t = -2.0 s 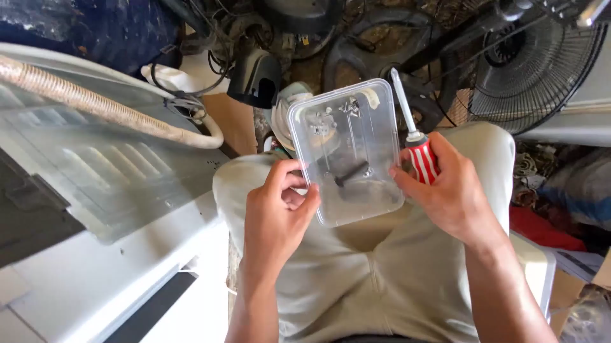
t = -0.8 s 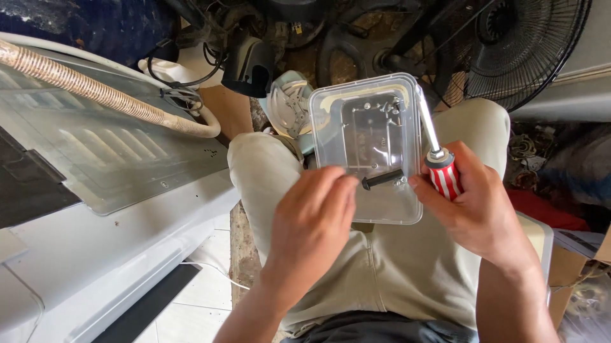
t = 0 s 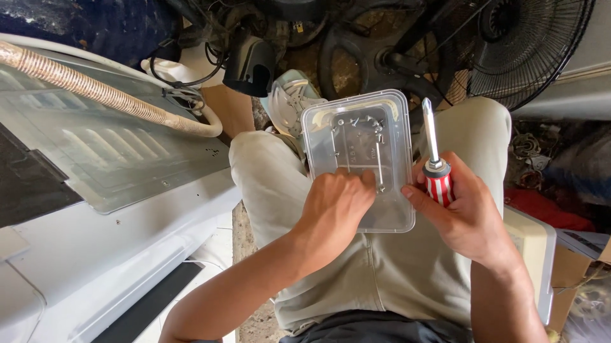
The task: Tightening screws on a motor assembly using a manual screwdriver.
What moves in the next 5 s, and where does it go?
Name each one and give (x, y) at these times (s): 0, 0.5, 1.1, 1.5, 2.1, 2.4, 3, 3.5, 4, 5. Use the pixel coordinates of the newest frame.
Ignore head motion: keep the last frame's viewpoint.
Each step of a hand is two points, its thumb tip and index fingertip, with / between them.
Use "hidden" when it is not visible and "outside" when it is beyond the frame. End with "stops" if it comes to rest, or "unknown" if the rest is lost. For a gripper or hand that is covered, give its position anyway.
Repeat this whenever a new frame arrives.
red and white flag-pattern screwdriver: (437, 173) (435, 169) (449, 164) (455, 169) (462, 178) (467, 186) (459, 194) (450, 203) (459, 201) (446, 198)
clear plastic parts container: (359, 161) (359, 160) (373, 154) (376, 156) (376, 166) (377, 170) (367, 184) (360, 192) (369, 187) (366, 188)
small silver screw: hidden hidden (363, 169) (348, 149) (348, 142) (364, 160) (356, 188) hidden hidden hidden
left hand: (334, 192)/(350, 199) (323, 192)/(341, 199) (356, 166)/(366, 161) (336, 153)/(345, 147) (346, 145)/(352, 135) (363, 164)/(366, 145) (356, 193)/(363, 183) (364, 229)/(371, 240) (343, 217)/(360, 226) (342, 222)/(354, 239)
right hand: (407, 189)/(421, 188) (406, 187)/(419, 185) (416, 183)/(433, 179) (419, 188)/(435, 184) (422, 198)/(442, 197) (424, 204)/(448, 203) (418, 215)/(440, 213) (411, 223)/(430, 219) (419, 220)/(439, 217) (410, 218)/(430, 215)

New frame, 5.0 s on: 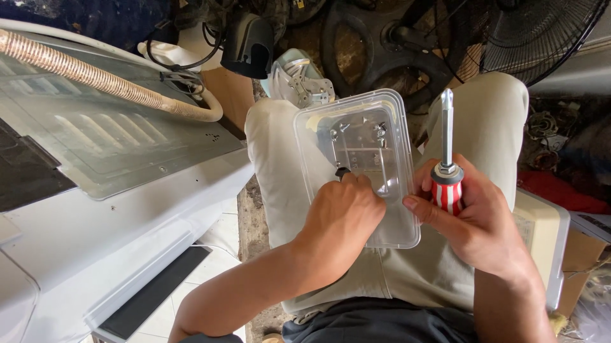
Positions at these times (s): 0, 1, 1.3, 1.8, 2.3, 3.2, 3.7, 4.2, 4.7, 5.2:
red and white flag-pattern screwdriver: (447, 179) (452, 174) (439, 173) (371, 168) (352, 175) (351, 173) (363, 168) (374, 162) (446, 137) (569, 161)
clear plastic parts container: (358, 169) (357, 165) (346, 166) (303, 180) (294, 190) (295, 189) (295, 189) (295, 189) (316, 213) (408, 230)
small silver screw: hidden hidden hidden hidden (313, 121) (307, 121) (311, 118) (332, 112) (435, 59) (587, 59)
left hand: (339, 205)/(351, 223) (329, 204)/(342, 227) (328, 202)/(329, 216) (288, 140)/(298, 142) (308, 121)/(314, 109) (304, 122)/(300, 116) (305, 118)/(306, 113) (308, 118)/(321, 96) (302, 149)/(313, 149) (377, 188)/(386, 186)
right hand: (408, 201)/(429, 198) (408, 197)/(432, 195) (398, 197)/(420, 195) (348, 194)/(362, 188) (335, 197)/(354, 196) (335, 197)/(349, 192) (355, 180)/(375, 190) (370, 175)/(376, 178) (438, 153)/(430, 145) (549, 177)/(542, 167)

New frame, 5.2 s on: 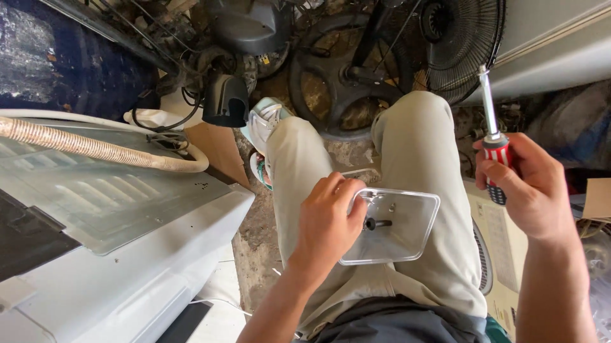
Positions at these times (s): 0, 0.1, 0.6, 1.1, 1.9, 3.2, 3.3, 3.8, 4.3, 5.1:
red and white flag-pattern screwdriver: (495, 145) (509, 145) (536, 138) (443, 109) (418, 77) (411, 59) (410, 56) (411, 48) stops
clear plastic parts container: (387, 226) (387, 228) (474, 250) (459, 245) (436, 234) stops
small silver screw: (482, 70) (494, 65) (517, 47) (436, 26) outside outside outside outside outside outside
left hand: (354, 195)/(360, 191) (354, 199)/(359, 191) (414, 228)/(419, 218) (414, 225)/(410, 217) (365, 27)/(369, 26) outside outside outside outside outside
right hand: (485, 160)/(478, 154) (496, 158)/(488, 150) (523, 158)/(517, 144) (433, 119)/(426, 125) (407, 88)/(404, 92) (400, 70)/(396, 80) (399, 67)/(395, 75) (401, 59)/(390, 65) (404, 58)/(393, 63) (409, 59)/(394, 64)

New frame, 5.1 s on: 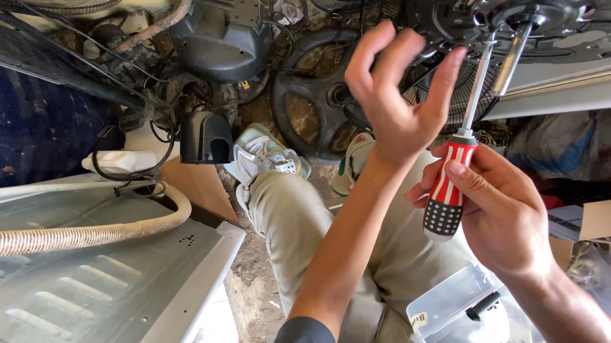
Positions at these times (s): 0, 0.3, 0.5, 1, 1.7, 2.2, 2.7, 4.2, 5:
left hand: (456, 51)/(418, 35) (475, 62)/(487, 44) (473, 61)/(488, 41) (477, 51)/(483, 36) (488, 52)/(484, 43) (483, 53)/(482, 43) (480, 56)/(489, 53) (473, 48)/(471, 53) (489, 52)/(490, 49)
right hand: (459, 162)/(435, 158) (460, 163)/(435, 155) (459, 163)/(433, 156) (455, 163)/(432, 163) (458, 161)/(432, 172) (455, 162)/(427, 168) (457, 163)/(430, 155) (457, 159)/(426, 156) (461, 161)/(432, 154)

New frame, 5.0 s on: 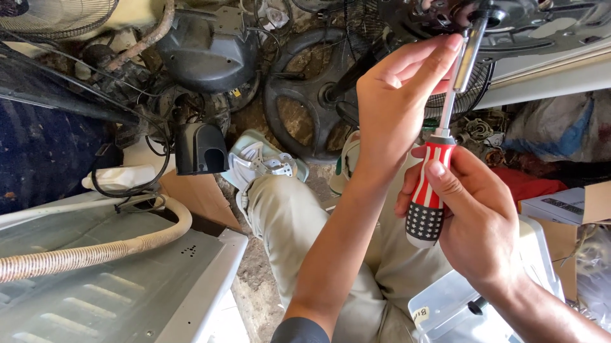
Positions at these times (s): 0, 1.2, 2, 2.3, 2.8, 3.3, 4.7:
red and white flag-pattern screwdriver: (440, 148) (440, 150) (440, 142) (439, 142) (441, 145) (442, 146) (438, 166)
small silver screw: (466, 34) (461, 35) (455, 31) (454, 32) (460, 34) (457, 35) (444, 60)
left hand: (454, 48)/(458, 44) (453, 49)/(455, 39) (441, 43)/(419, 47) (439, 46)/(426, 47) (446, 43)/(433, 58) (445, 43)/(428, 54) (434, 62)/(452, 53)
right hand: (437, 159)/(410, 153) (438, 163)/(411, 159) (438, 155)/(408, 152) (438, 157)/(412, 152) (438, 158)/(414, 151) (441, 159)/(415, 151) (437, 175)/(415, 171)

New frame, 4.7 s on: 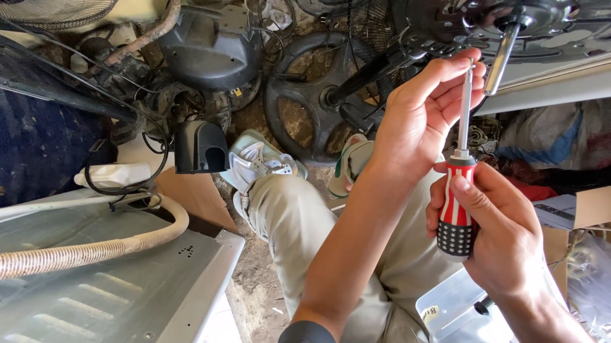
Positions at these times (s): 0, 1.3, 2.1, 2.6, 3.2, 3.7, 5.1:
red and white flag-pattern screwdriver: (461, 167) (470, 146) (465, 143) (468, 146) (469, 145) (468, 145) (460, 152)
small silver screw: (471, 63) (484, 39) (483, 35) (484, 40) (485, 40) (486, 38) (479, 46)
left hand: (460, 64)/(476, 57) (467, 51)/(475, 46) (465, 53)/(472, 43) (471, 61)/(469, 40) (458, 67)/(450, 54) (464, 56)/outside (461, 46)/outside
right hand: (461, 175)/(435, 172) (469, 152)/(442, 153) (464, 148)/(437, 149) (469, 153)/(439, 154) (467, 152)/(441, 153) (469, 151)/(442, 153) (459, 159)/(432, 160)

